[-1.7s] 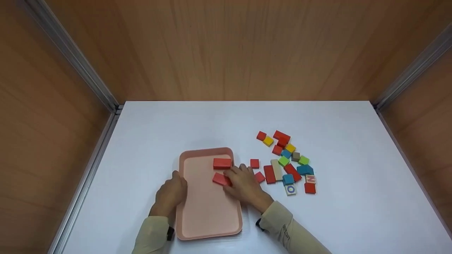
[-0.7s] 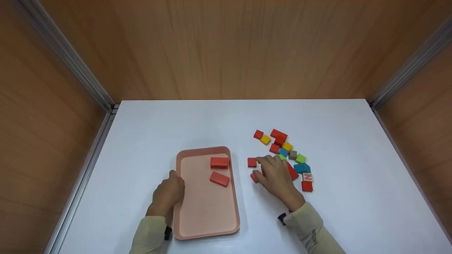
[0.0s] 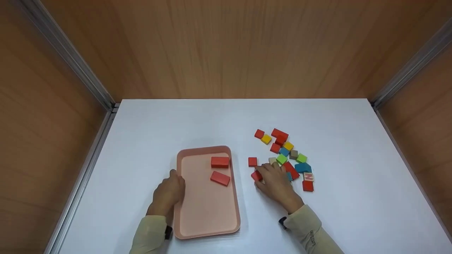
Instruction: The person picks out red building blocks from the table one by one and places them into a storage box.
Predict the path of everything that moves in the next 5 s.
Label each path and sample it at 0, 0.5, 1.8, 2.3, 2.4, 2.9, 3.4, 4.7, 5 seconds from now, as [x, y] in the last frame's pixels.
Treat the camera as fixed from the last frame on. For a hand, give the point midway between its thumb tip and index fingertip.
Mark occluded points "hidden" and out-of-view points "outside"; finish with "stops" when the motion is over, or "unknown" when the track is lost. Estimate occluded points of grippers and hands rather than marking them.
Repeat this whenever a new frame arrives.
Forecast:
red square block: [256, 176] [255, 174] [225, 192] stops
right hand: [251, 175] [248, 174] [219, 193] [219, 195] [219, 195] [237, 179] [282, 175] [305, 187] [306, 186]

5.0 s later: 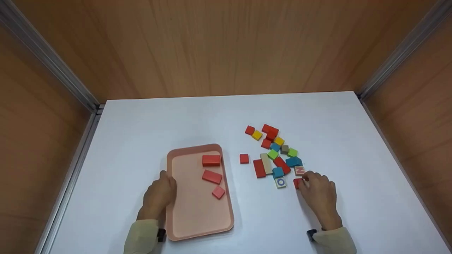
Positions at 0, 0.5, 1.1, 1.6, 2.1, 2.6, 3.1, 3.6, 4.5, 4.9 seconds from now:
red square block: [298, 183] [296, 182] [249, 183] [222, 197] [221, 205] stops
flat red rectangular block: [259, 169] [259, 169] [259, 169] [259, 169] [259, 169] [259, 169] [259, 169] [256, 170] [251, 171] [228, 184]
right hand: [298, 180] [291, 180] [243, 183] [217, 198] [214, 206] [214, 205] [228, 184] [248, 171] [243, 173] [220, 186]

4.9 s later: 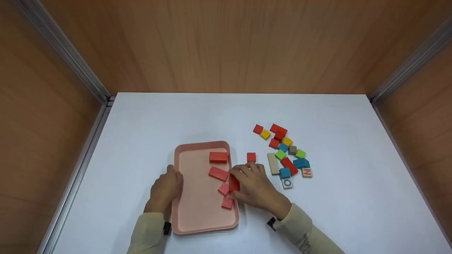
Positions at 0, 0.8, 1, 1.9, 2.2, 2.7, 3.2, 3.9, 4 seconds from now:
flat red rectangular block: [234, 182] [215, 205] stops
flat red rectangular block: [289, 167] [289, 167] [289, 167] [289, 167] [289, 167] [289, 167] [289, 166] [287, 160] [282, 159]
right hand: [226, 183] [207, 206] [207, 208] [245, 172] [262, 165] [288, 163] [286, 168] [285, 161] [279, 160]

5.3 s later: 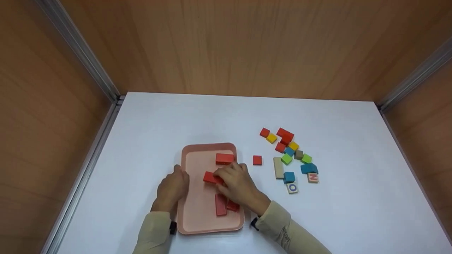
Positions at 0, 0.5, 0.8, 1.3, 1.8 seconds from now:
right hand: [211, 180] [210, 187] [210, 187] [221, 172] [247, 152]

